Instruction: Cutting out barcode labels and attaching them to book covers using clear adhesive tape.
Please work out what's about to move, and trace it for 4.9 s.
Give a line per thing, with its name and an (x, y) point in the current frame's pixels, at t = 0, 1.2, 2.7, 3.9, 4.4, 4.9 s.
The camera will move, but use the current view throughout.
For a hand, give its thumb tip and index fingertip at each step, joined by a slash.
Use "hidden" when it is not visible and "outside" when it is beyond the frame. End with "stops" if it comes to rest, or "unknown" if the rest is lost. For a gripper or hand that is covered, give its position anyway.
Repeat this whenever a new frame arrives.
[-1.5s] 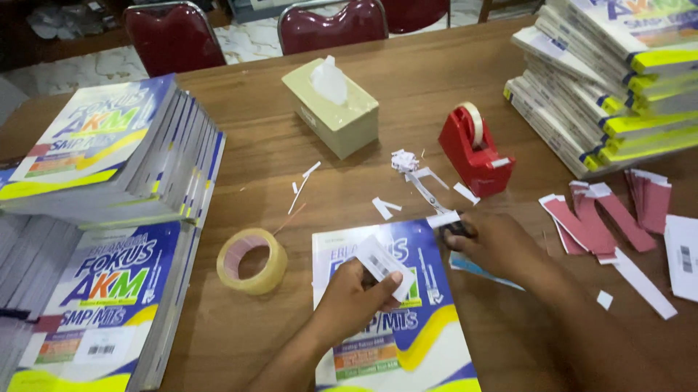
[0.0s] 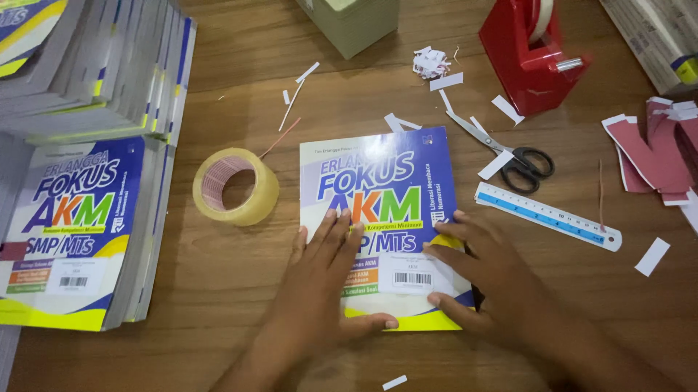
white barcode label: (411, 273) (409, 277) (407, 276) (401, 280) stops
wide roll of clear tape: (236, 187) (236, 187) (236, 187) (236, 187) (232, 189) (306, 189)
left hand: (392, 327)/(359, 229) (383, 302)/(383, 261) (386, 306)/(378, 256) (207, 259)/(154, 220) (207, 244)/(176, 203) (209, 285)/(182, 214)
right hand: (435, 302)/(428, 253) (442, 299)/(440, 254) (439, 299)/(435, 255) (417, 282)/(412, 238) (258, 208)/(239, 200) (320, 265)/(321, 241)

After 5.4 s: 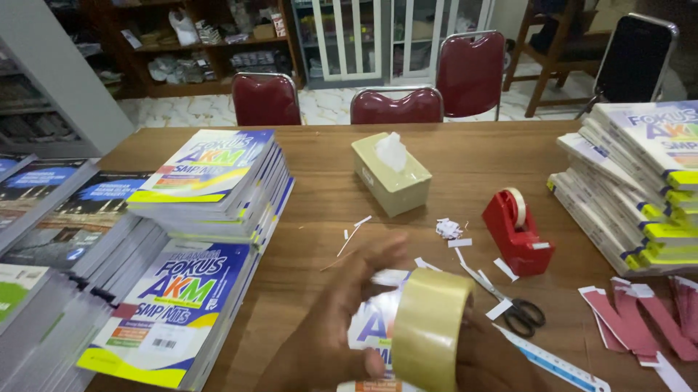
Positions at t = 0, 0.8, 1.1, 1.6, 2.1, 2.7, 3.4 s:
wide roll of clear tape: (432, 327) (458, 308) (449, 319) (445, 311) (438, 302) (440, 285) (440, 288)
left hand: (390, 364)/(405, 246) (448, 325)/(459, 326) (447, 325)/(444, 348) (463, 353)/(426, 290) (451, 362)/(406, 257) (423, 315)/(412, 272) (406, 310)/(407, 304)
right hand: (436, 356)/(412, 325) (482, 383)/(457, 331) (483, 383)/(457, 317) (474, 380)/(446, 330) (466, 359)/(438, 332) (454, 340)/(435, 314) (446, 348)/(435, 321)

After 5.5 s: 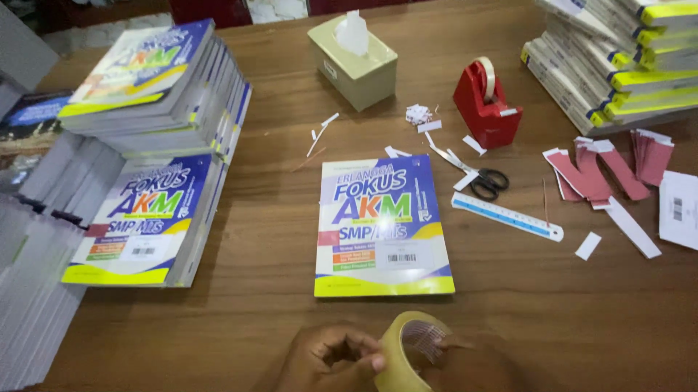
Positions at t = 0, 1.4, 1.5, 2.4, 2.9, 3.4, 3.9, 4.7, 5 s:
wide roll of clear tape: (417, 355) (472, 358) (472, 357) (503, 337) (482, 263) (478, 253) (482, 253) (483, 255) (481, 249)
left hand: (379, 363)/(379, 351) (372, 339)/(368, 339) (364, 338)/(362, 337) (366, 308)/(363, 312) (368, 263)/(368, 258) (370, 254)/(367, 254) (368, 260)/(367, 252) (370, 260)/(368, 256) (371, 257)/(363, 236)
right hand: (421, 373)/(427, 358) outside/(470, 352) outside/(466, 351) (557, 376)/(535, 363) (506, 295)/(489, 270) (508, 285)/(480, 263) (513, 293)/(490, 257) (515, 297)/(494, 259) (498, 284)/(479, 255)

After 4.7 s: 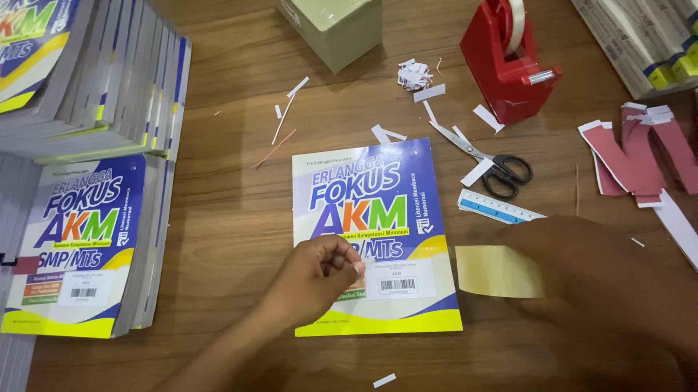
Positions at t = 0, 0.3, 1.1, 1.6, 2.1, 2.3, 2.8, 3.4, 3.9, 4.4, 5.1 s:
wide roll of clear tape: (502, 271) (500, 267) (494, 264) (492, 263) (493, 264) (497, 255) stops
black-handled scissors: (485, 163) (485, 163) (485, 163) (485, 163) (485, 163) (485, 163) (485, 163) (485, 163) (485, 163) (485, 163) (560, 125)
left hand: (359, 271)/(356, 266) (360, 269)/(350, 240) (361, 269)/(349, 245) (359, 270)/(349, 248) (364, 274)/(365, 259) (365, 278)/(368, 260) (435, 334)/(389, 258) (472, 341)/(393, 249) (491, 362)/(421, 248) (474, 347)/(442, 246) (443, 253)/(460, 229)
right hand: (536, 310)/(512, 260) (518, 302)/(494, 261) (487, 302)/(467, 233) (495, 299)/(468, 236) (495, 297)/(477, 231) (482, 306)/(470, 217) (491, 316)/(483, 217) (478, 309)/(495, 209) (475, 297)/(494, 215) (534, 213)/(518, 191) (577, 161)/(594, 133)

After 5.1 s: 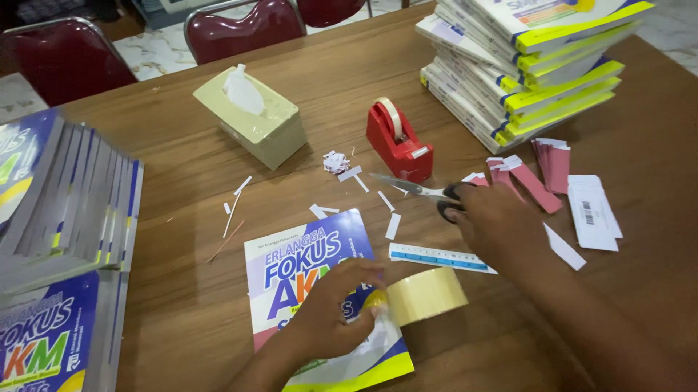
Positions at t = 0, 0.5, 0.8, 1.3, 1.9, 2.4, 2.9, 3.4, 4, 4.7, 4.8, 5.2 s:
wide roll of clear tape: (426, 296) (434, 291) (435, 292) (436, 293) (432, 292) (432, 289) (434, 290) (435, 288) (432, 292) (459, 292) (456, 296) (439, 315)
black-handled scissors: (430, 193) outside outside (423, 391) (410, 369) (409, 369) (409, 369) (408, 369) (529, 312) (488, 223) (492, 227) (520, 269)
left hand: (371, 310)/(379, 286) (375, 351)/(399, 299) (376, 354)/(395, 300) (369, 352)/(396, 298) (356, 349)/(391, 294) (357, 345)/(391, 287) (364, 343)/(394, 287) (365, 345)/(393, 284) (359, 343)/(396, 289) outside/(377, 309) outside/(388, 316) (394, 363)/(369, 312)
right hand: (450, 215)/(454, 194) outside outside outside outside outside outside outside (516, 333)/(493, 306) (483, 260)/(472, 250) (487, 265)/(471, 250) (502, 330)/(474, 276)

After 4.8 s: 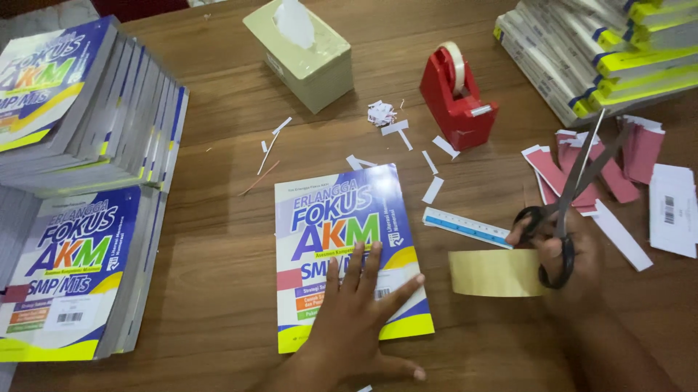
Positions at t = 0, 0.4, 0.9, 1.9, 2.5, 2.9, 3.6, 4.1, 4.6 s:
Fokus AKM book: (347, 256) (347, 256) (347, 256) (347, 256) (345, 254) (327, 242) (324, 249) stops
wide roll of clear tape: (497, 272) (480, 292) (477, 291) (408, 368) (370, 380) (379, 369) (405, 337) (440, 322) (450, 309)
black-handled scissors: (566, 200) (600, 250) (607, 289) (408, 219) (379, 169) stops
left hand: (424, 381)/(423, 277) (424, 322)/(404, 269) (434, 303)/(419, 262) (365, 334)/(368, 338) (336, 356)/(339, 357) (330, 342)/(336, 342) (329, 321)/(328, 324) (330, 313)/(328, 321) (332, 316)/(331, 315)
right hand: (549, 242)/(529, 225) (559, 311)/(531, 251) (553, 340)/(538, 259) (435, 253)/(438, 203) (379, 245)/(370, 214) (360, 237)/(357, 216) (437, 377)/(415, 326) (462, 371)/(441, 315) (471, 350)/(439, 286)

